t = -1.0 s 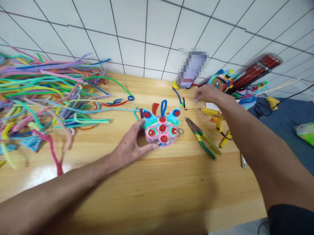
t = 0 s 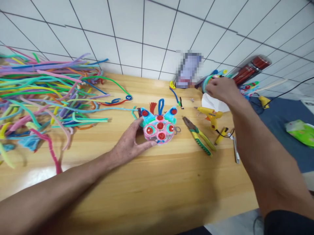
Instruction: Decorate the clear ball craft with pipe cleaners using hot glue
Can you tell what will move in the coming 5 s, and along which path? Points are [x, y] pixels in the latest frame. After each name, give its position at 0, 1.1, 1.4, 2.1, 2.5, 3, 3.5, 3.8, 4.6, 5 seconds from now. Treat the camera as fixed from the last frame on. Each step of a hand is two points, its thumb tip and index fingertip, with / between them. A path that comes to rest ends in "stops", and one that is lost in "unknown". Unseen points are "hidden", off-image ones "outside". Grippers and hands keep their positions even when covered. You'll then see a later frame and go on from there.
yellow hot glue gun: [211, 115] [206, 99] [206, 99] [208, 100] [209, 99] [212, 103] [209, 103] [210, 103] [208, 103] [211, 102]

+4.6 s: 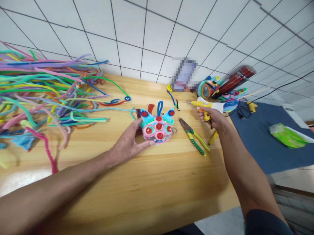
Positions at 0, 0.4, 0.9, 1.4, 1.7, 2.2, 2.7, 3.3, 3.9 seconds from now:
yellow hot glue gun: [203, 106] [205, 106] [205, 105] [203, 107] [205, 106] [205, 107] [197, 100] [199, 101] [205, 104]
right hand: [200, 108]/[199, 111] [201, 108]/[201, 111] [199, 108]/[201, 110] [198, 108]/[200, 112] [199, 108]/[201, 112] [199, 109]/[200, 113] [190, 104]/[193, 107] [192, 106]/[195, 108] [198, 108]/[201, 112]

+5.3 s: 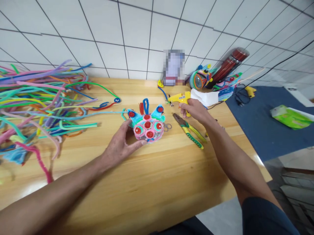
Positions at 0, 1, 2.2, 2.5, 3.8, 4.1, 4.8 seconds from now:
pink and blue pipe-cleaner ball craft: [148, 127] [149, 126] [148, 126] [148, 126] [153, 123] [148, 122] [149, 124]
yellow hot glue gun: [181, 99] [183, 99] [201, 105] [199, 110] [199, 114] stops
left hand: [146, 141]/[137, 121] [145, 141]/[136, 120] [146, 141]/[136, 120] [145, 141]/[137, 120] [149, 141]/[137, 115] [147, 140]/[134, 114] [146, 141]/[134, 116]
right hand: [178, 106]/[182, 112] [178, 105]/[182, 110] [199, 108]/[199, 115] [196, 115]/[198, 119] unknown

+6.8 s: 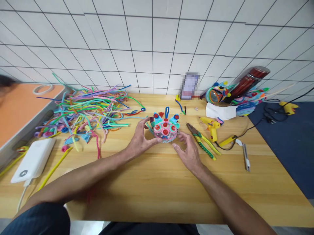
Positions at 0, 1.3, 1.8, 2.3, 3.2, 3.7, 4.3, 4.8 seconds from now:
pink and blue pipe-cleaner ball craft: [165, 128] [157, 119] [157, 119] [157, 119] [156, 120] [164, 125] [166, 129] [165, 128]
small metal scissors: hidden [175, 132] [176, 132] [176, 132] [175, 141] hidden hidden hidden
right hand: [174, 143]/[178, 133] [176, 143]/[178, 135] [176, 143]/[178, 135] [176, 143]/[178, 134] [175, 135]/[178, 128] [167, 126]/[172, 118] [166, 137]/[175, 120] [178, 134]/[181, 126]

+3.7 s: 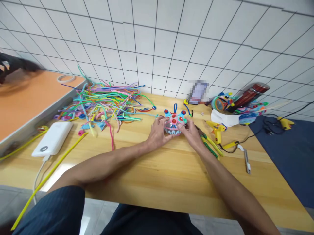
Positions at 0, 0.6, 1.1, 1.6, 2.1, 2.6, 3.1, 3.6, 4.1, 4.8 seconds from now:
pink and blue pipe-cleaner ball craft: [174, 123] [176, 126] [176, 125] [171, 117] [166, 107] [169, 111] [175, 125] stops
green and yellow pliers: [209, 142] [209, 142] [206, 138] [202, 135] [179, 136] [178, 127] [187, 130] stops
right hand: [177, 124]/[182, 118] [176, 133]/[184, 119] [186, 132]/[189, 126] [201, 139]/[202, 133] [179, 138]/[176, 131] [179, 129]/[178, 123] [179, 132]/[183, 120] [179, 133]/[186, 117] [176, 135]/[184, 119] [186, 128]/[186, 121]

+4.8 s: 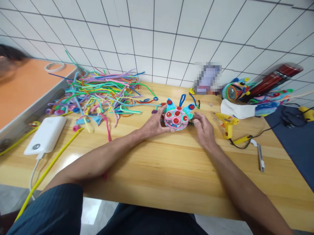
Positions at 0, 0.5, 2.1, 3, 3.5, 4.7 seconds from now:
pink and blue pipe-cleaner ball craft: [177, 117] [171, 106] [178, 122] [179, 113] stops
green and yellow pliers: [192, 121] [182, 124] hidden [187, 127] [187, 127] [168, 119]
left hand: [175, 132]/[169, 104] [173, 120]/[163, 96] unknown
right hand: [192, 121]/[192, 114] [181, 127]/[178, 127] [178, 135]/[178, 119] [182, 122]/[187, 107] [189, 120]/[189, 110] [180, 123]/[190, 112]

